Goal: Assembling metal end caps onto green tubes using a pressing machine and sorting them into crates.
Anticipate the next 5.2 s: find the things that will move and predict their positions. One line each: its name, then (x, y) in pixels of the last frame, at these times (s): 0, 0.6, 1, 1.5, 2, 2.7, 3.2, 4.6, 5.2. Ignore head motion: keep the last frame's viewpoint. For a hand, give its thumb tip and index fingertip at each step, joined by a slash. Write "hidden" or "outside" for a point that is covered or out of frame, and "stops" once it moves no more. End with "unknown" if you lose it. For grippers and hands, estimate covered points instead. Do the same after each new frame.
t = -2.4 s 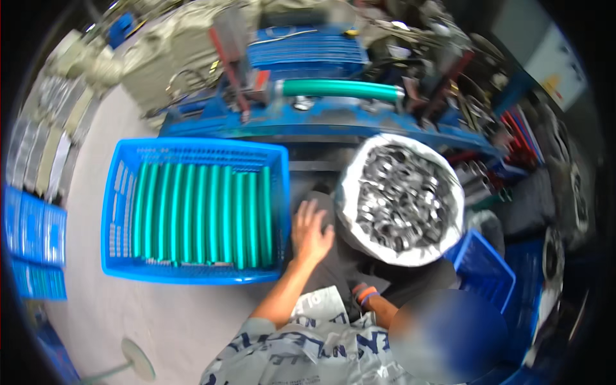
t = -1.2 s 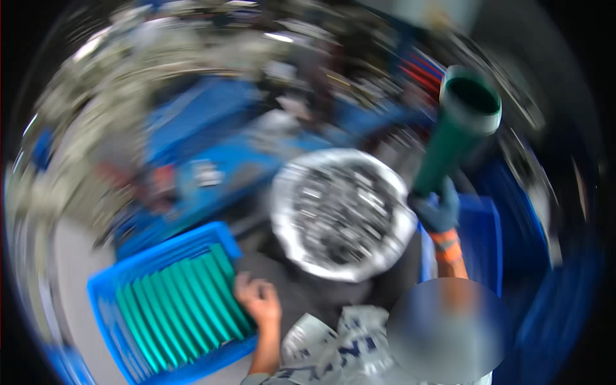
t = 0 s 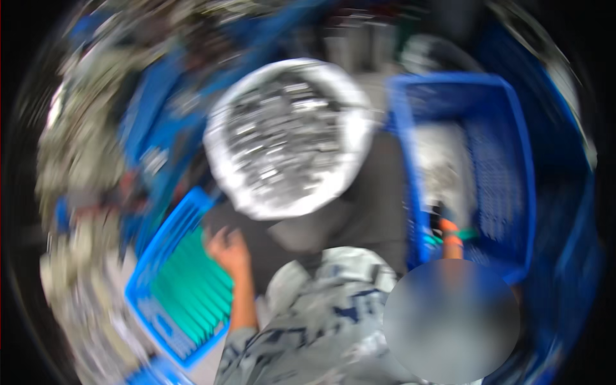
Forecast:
green tube with end caps: (449, 237) hidden hidden hidden hidden hidden hidden hidden (433, 243)
green tube: (187, 263) (187, 263) (203, 262) (168, 289) (170, 283) (202, 275) (202, 267) (184, 268) (157, 204)
metal end cap: hidden hidden hidden hidden (224, 218) (222, 219) (225, 209) (150, 317) (125, 257)
metal end cap: hidden hidden hidden hidden hidden hidden hidden (225, 208) (188, 144)
left hand: (224, 243)/(215, 240) (194, 264)/(187, 264) (219, 256)/(210, 264) (177, 282)/(166, 281) (182, 292)/(158, 276) (209, 286)/(193, 258) (207, 281)/(187, 256) (171, 279)/(177, 264) (140, 221)/(149, 205)
right hand: (417, 209)/(413, 211) (270, 177)/(264, 147) (278, 161)/(274, 144) (280, 171)/(277, 163) (237, 192)/(222, 200) (225, 235)/(217, 190) (229, 195)/(225, 172) (237, 216)/(224, 190) (259, 194)/(260, 175)

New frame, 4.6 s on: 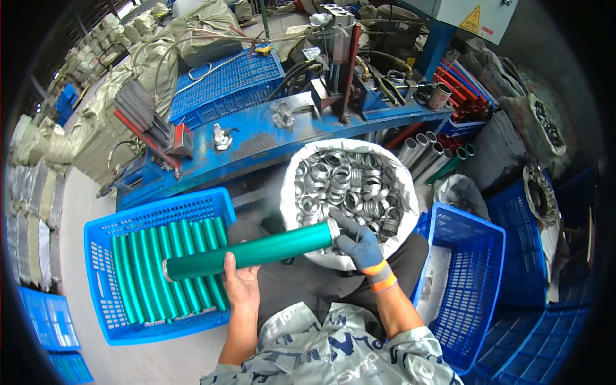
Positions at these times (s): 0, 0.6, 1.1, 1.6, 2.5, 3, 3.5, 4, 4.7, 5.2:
green tube: (250, 253) (250, 182) (252, 115) stops
green tube: hidden hidden hidden hidden hidden hidden (131, 270) (146, 264) (192, 244) (254, 238)
metal end cap: (167, 270) (179, 201) (194, 135) stops
metal end cap: (333, 229) (324, 163) (311, 99) stops
left hand: (228, 254)/(236, 244) (229, 185)/(241, 177) (247, 109)/(253, 116) (287, 186)/(285, 184) (264, 290)/(254, 290) (190, 270)/(177, 268) (141, 272)/(123, 276) (157, 269)/(141, 270) (210, 255)/(197, 238) (263, 259)/(253, 230)
right hand: (338, 240)/(333, 214) (337, 231)/(344, 217) (337, 225)/(340, 218) (337, 230)/(346, 211) (336, 233)/(345, 227) (330, 237)/(336, 225) (327, 234)/(328, 216) (328, 229)/(329, 218) (335, 237)/(341, 230) (334, 227)/(337, 223)

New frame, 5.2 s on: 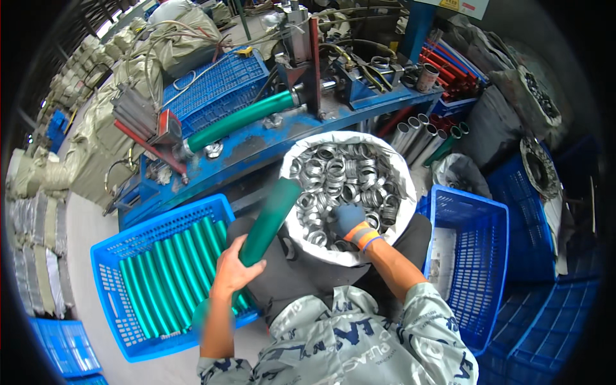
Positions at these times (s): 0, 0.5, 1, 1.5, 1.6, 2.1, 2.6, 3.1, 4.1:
green tube: (252, 245) (268, 254) (262, 255) (262, 258) (263, 256) (265, 252) (248, 252) (231, 254) (246, 250)
metal end cap: hidden (337, 215) (335, 225) (329, 227) (328, 226) (327, 218) (298, 207) (266, 200) (165, 258)
left hand: (264, 265)/(250, 238) (260, 272)/(258, 245) (252, 274)/(253, 245) (254, 275)/(255, 246) (255, 273)/(256, 244) (259, 269)/(257, 240) (245, 268)/(238, 241) (238, 273)/(221, 250) (221, 252)/(231, 239)
right hand: (331, 223)/(334, 219) (344, 220)/(337, 206) (336, 244)/(335, 198) (334, 233)/(326, 213) (332, 228)/(326, 210) (316, 229)/(319, 193) (287, 214)/(289, 181) (326, 177)/(330, 167) (342, 216)/(354, 182)

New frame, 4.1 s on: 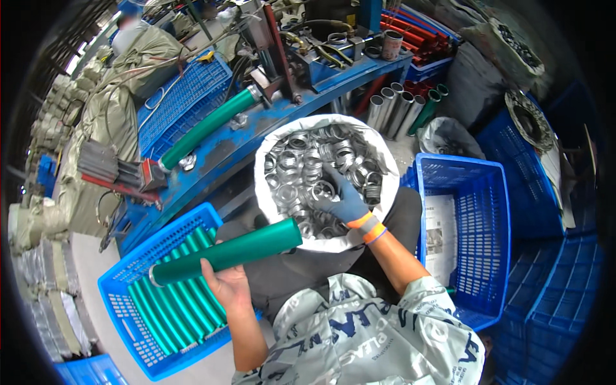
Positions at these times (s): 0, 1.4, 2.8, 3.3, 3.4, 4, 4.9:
green tube: (206, 127) (206, 127) (198, 128) (317, 80) (338, 79) (382, 151) (361, 148)
green tube: (227, 255) (220, 253) (185, 259) (201, 177) (203, 163) (203, 130) (203, 128)
metal end cap: (162, 166) (162, 166) (156, 165) outside outside (393, 70) (367, 67)
metal end cap: (254, 93) (254, 93) (246, 93) (330, 178) (342, 182) (361, 248) (349, 250)
metal end cap: (154, 276) (153, 284) (145, 298) (146, 216) (147, 204) (158, 171) (158, 170)
metal end cap: (323, 193) (294, 215) (219, 216) (259, 135) (262, 119) (252, 92) (252, 91)
left hand: (202, 262)/(212, 247) (210, 260)/(212, 245) (176, 273)/(184, 259) (194, 185)/(198, 180) (196, 166)/(198, 163) (200, 126)/(208, 131) (195, 127)/(203, 129)
right hand: (318, 205)/(326, 166) (283, 230)/(287, 185) (209, 123)/(198, 103) (298, 132)/(304, 104) (321, 142)/(328, 116) (365, 210)/(368, 188) (350, 208)/(348, 193)

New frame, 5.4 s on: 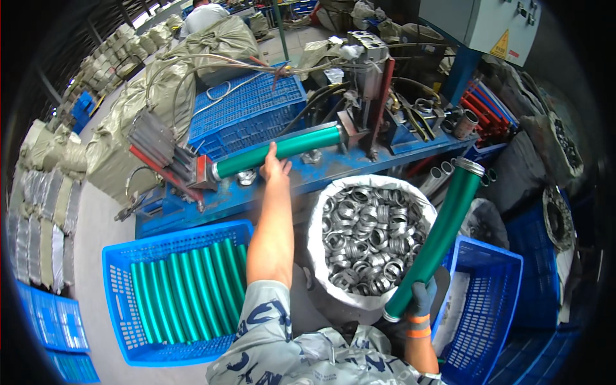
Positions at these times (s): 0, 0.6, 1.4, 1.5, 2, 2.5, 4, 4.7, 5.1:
green tube: (439, 237) (517, 300) (460, 273) (453, 266) (454, 346) stops
green tube: (277, 150) (237, 132) (279, 149) stops
green tube: hidden hidden hidden hidden (229, 287) (220, 286) (303, 309) (303, 309) (295, 305)
metal end cap: (470, 167) (562, 277) (485, 275) (478, 271) hidden hidden hidden hidden hidden
metal end cap: (391, 316) (458, 319) (431, 271) (426, 261) hidden hidden hidden hidden hidden
metal end cap: hidden hidden hidden hidden hidden hidden (378, 288) (346, 270) (293, 227)
left hand: (274, 142)/(277, 151) (250, 146)/(264, 152) (253, 268)/(246, 267) (242, 281)/(229, 277) (247, 309)/(224, 309) (245, 304)/(227, 305) (289, 323)/(295, 297) (302, 338)/(299, 308) (308, 341)/(312, 306)
right hand: (417, 285)/(415, 269) (483, 320)/(493, 313) (446, 272)/(448, 274) (437, 268)/(442, 266) (486, 256)/(486, 249) (344, 282)/(347, 268) (366, 301)/(374, 263) (393, 277)/(395, 268) (394, 280)/(395, 262)

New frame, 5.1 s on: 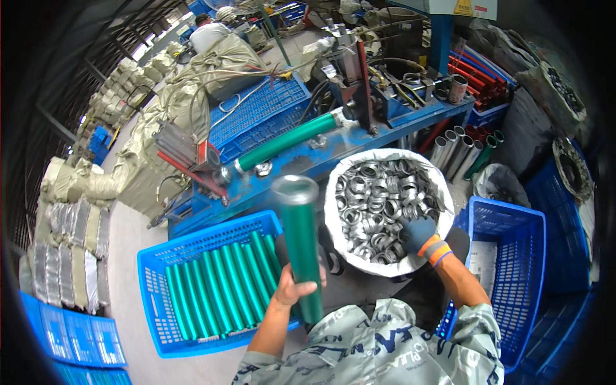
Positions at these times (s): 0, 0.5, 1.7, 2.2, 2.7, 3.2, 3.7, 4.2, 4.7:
green tube: (287, 141) (287, 141) (287, 141) (294, 138) (411, 147) (449, 192) (442, 194) (416, 194) (349, 244)
green tube: (304, 260) (303, 248) (281, 242) (244, 260) (271, 208) (289, 149) (282, 140) (275, 142) (251, 141)
metal end cap: (238, 167) (238, 167) (238, 167) (248, 161) (415, 77) (464, 130) (453, 138) (420, 132) (324, 207)
metal end cap: (338, 117) (338, 117) (338, 117) (344, 114) (393, 225) (423, 260) (418, 265) (404, 269) hidden
metal end cap: (295, 190) (222, 256) (224, 270) (202, 294) (214, 236) (231, 173) (229, 169) (224, 171) (208, 166)
metal end cap: hidden (394, 228) (333, 214) (281, 224) (328, 178) (342, 128) (334, 118) (328, 117) (298, 117)
left hand: (317, 292)/(321, 262) (277, 250)/(286, 237) (254, 252)/(271, 238) (226, 274)/(237, 264) (256, 217)/(267, 210) (268, 155)/(277, 148) (278, 135)/(280, 140) (271, 140)/(275, 145) (314, 225)/(314, 177)
right hand: (406, 241)/(405, 224) (410, 229)/(394, 207) (367, 184)/(361, 172) (314, 129)/(307, 119) (391, 195)/(397, 173) (429, 231)/(437, 215) (420, 240)/(427, 224) (401, 240)/(407, 221) (359, 285)/(360, 255)

